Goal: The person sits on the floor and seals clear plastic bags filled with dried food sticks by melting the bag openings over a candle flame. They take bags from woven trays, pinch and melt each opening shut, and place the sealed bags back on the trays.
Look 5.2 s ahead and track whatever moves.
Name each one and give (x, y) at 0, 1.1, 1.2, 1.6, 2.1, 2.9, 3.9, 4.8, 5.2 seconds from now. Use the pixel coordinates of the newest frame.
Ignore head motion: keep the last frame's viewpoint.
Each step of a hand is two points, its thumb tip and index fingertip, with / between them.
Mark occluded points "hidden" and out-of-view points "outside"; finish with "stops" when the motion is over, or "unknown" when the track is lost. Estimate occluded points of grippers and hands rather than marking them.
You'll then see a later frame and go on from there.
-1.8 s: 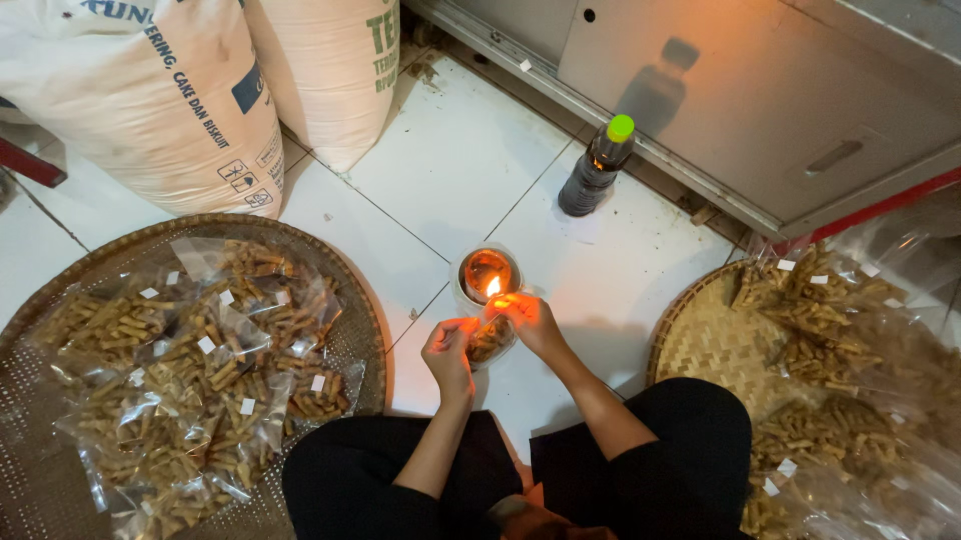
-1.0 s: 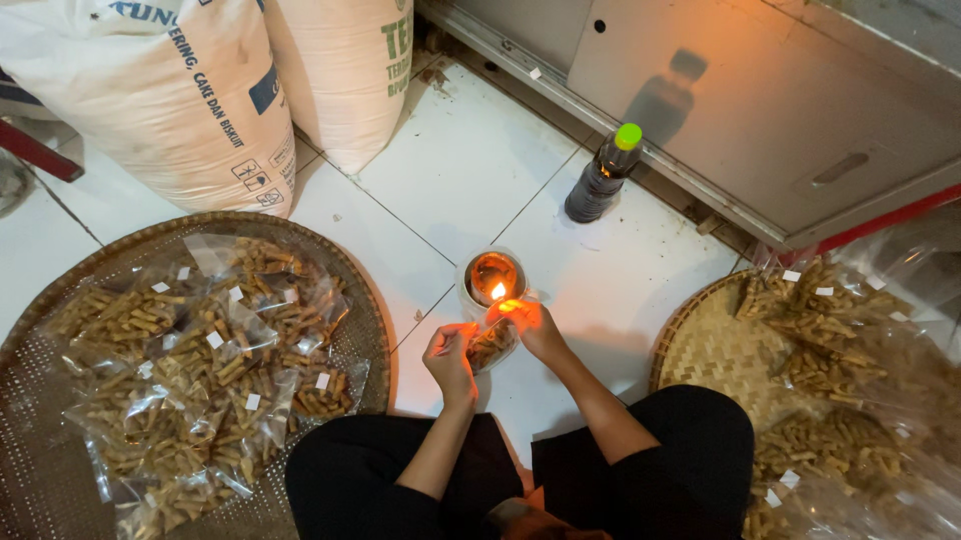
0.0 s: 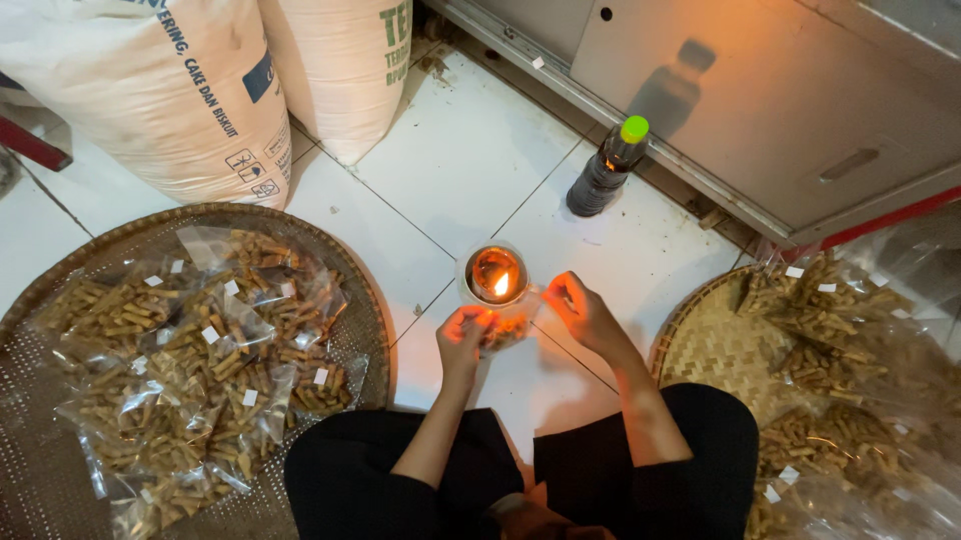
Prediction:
clear plastic bag of dried food sticks: (508, 322) (514, 318) (515, 318) (517, 316) (519, 318) (521, 320) stops
right hand: (547, 297)/(550, 295) (536, 292)/(531, 303) (537, 293)/(533, 303) (542, 290)/(536, 302) (547, 291)/(540, 302) (555, 295)/(549, 304) (564, 295)/(555, 304) stops

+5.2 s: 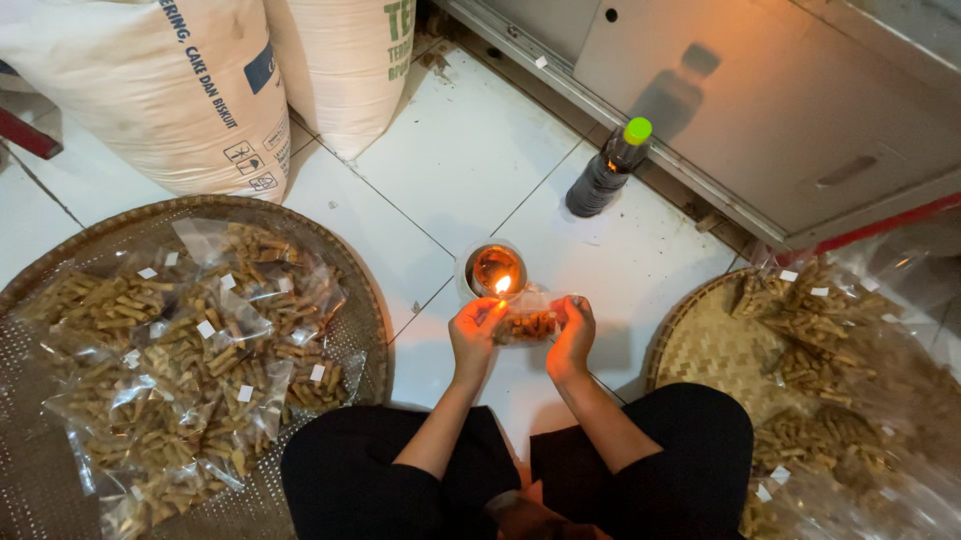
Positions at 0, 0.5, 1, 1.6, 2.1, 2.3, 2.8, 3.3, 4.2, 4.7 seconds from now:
clear plastic bag of dried food sticks: (529, 322) (520, 321) (512, 363) (113, 335) (118, 355) stops
clear plastic bag of dried food sticks: hidden hidden hidden hidden (829, 511) (833, 518) (834, 513) (822, 443) (538, 356) (533, 351)
left hand: (500, 307)/(501, 303) (512, 335)/(510, 329) (507, 359)/(505, 354) (102, 361)/(98, 369) (421, 298)/(433, 306) (489, 333)/(491, 338) (536, 397)/(543, 353) (557, 411)/(552, 347) (532, 397)/(519, 347) (519, 382)/(507, 353)
right hand: (572, 297)/(563, 303) (594, 291)/(600, 290) (543, 358)/(550, 353) (811, 386)/(821, 370) (799, 488)/(805, 478) (802, 477)/(813, 479) (808, 497)/(813, 480) (844, 452)/(856, 415) (549, 398)/(537, 344) (532, 383)/(527, 344)

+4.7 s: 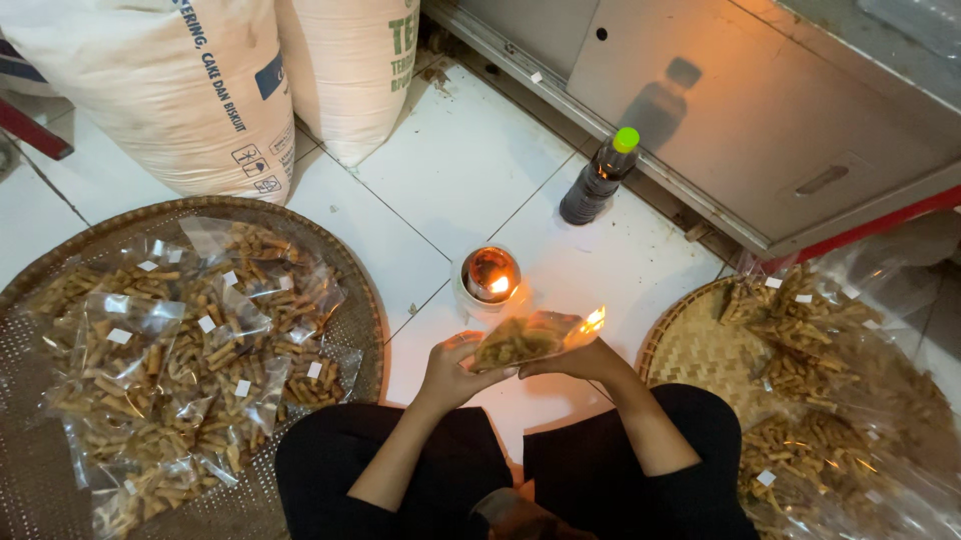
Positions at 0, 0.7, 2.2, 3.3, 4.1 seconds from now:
clear plastic bag of dried food sticks: (526, 342) (501, 345) (505, 370) (496, 430) (498, 358)
left hand: (512, 372)/(500, 345) (506, 368)/(484, 325) (520, 373)/(510, 326) (503, 409)/(507, 403) (467, 316)/(482, 320)
right hand: (524, 374)/(519, 337) (524, 362)/(514, 338) (521, 328)/(536, 339) (507, 423)/(481, 382) (527, 314)/(514, 310)

